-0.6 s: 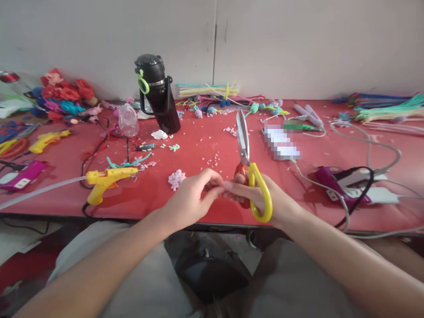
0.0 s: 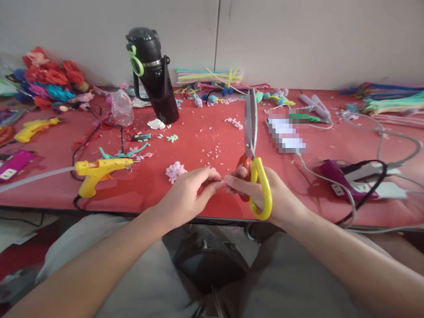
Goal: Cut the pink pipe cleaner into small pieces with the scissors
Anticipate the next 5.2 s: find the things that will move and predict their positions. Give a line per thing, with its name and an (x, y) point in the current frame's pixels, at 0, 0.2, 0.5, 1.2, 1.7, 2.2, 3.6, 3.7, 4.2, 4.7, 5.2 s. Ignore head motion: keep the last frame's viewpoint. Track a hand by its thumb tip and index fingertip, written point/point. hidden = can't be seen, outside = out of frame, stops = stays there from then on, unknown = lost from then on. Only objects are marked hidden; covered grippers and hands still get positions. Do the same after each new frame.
scissors with yellow and red handles: (251, 154) (249, 154) (248, 154) (247, 184) (242, 186) stops
short pink pipe cleaner piece: (223, 181) (223, 181) (219, 179) (202, 174) stops
left hand: (220, 184)/(219, 186) (221, 184)/(221, 187) (216, 179)/(214, 188) (199, 169)/(194, 187) stops
right hand: (226, 177)/(244, 182) (224, 178)/(241, 183) (223, 177)/(241, 184) (242, 199)/(268, 196) (237, 198)/(266, 196) stops

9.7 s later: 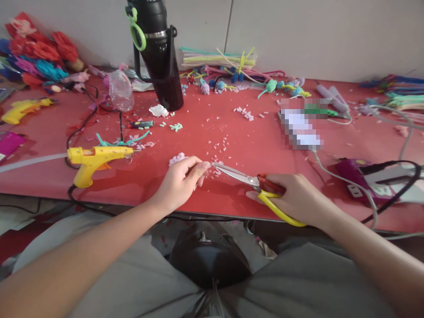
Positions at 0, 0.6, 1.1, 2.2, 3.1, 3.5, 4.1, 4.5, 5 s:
scissors with yellow and red handles: (255, 182) (254, 183) (255, 183) (255, 183) (257, 180) (257, 180) (254, 178) (253, 175) (280, 150)
left hand: (208, 163)/(200, 181) (207, 162)/(200, 181) (208, 162)/(201, 181) (208, 160)/(199, 182) (203, 159)/(195, 182) (181, 151)/(161, 163) (226, 113)/(227, 110) (233, 108)/(231, 106) (219, 111)/(217, 112)
right hand: (247, 195)/(281, 195) (247, 194)/(281, 195) (248, 196)/(281, 196) (247, 195)/(280, 195) (248, 194)/(279, 195) (246, 194)/(278, 195) (252, 187)/(274, 189) (251, 186)/(274, 186) (259, 164)/(275, 176)

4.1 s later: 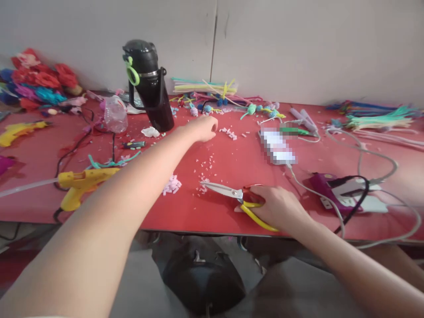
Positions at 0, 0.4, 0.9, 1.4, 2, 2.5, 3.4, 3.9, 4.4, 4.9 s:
scissors with yellow and red handles: (239, 194) (238, 192) (256, 171) (239, 167) (243, 169) (240, 173) (242, 200) stops
short pink pipe cleaner piece: hidden hidden (204, 136) (208, 192) (213, 194) (211, 193) (199, 186) stops
left hand: (213, 135)/(214, 132) (219, 129)/(219, 127) (203, 137)/(202, 138) (208, 195)/(203, 190) (211, 195)/(211, 194) (206, 193)/(204, 204) (196, 182)/(190, 200) stops
right hand: (237, 204)/(257, 204) (236, 202)/(258, 201) (239, 183)/(255, 193) (209, 195)/(231, 195) (215, 192)/(236, 195) (217, 193)/(238, 197) (236, 213)/(265, 210) stops

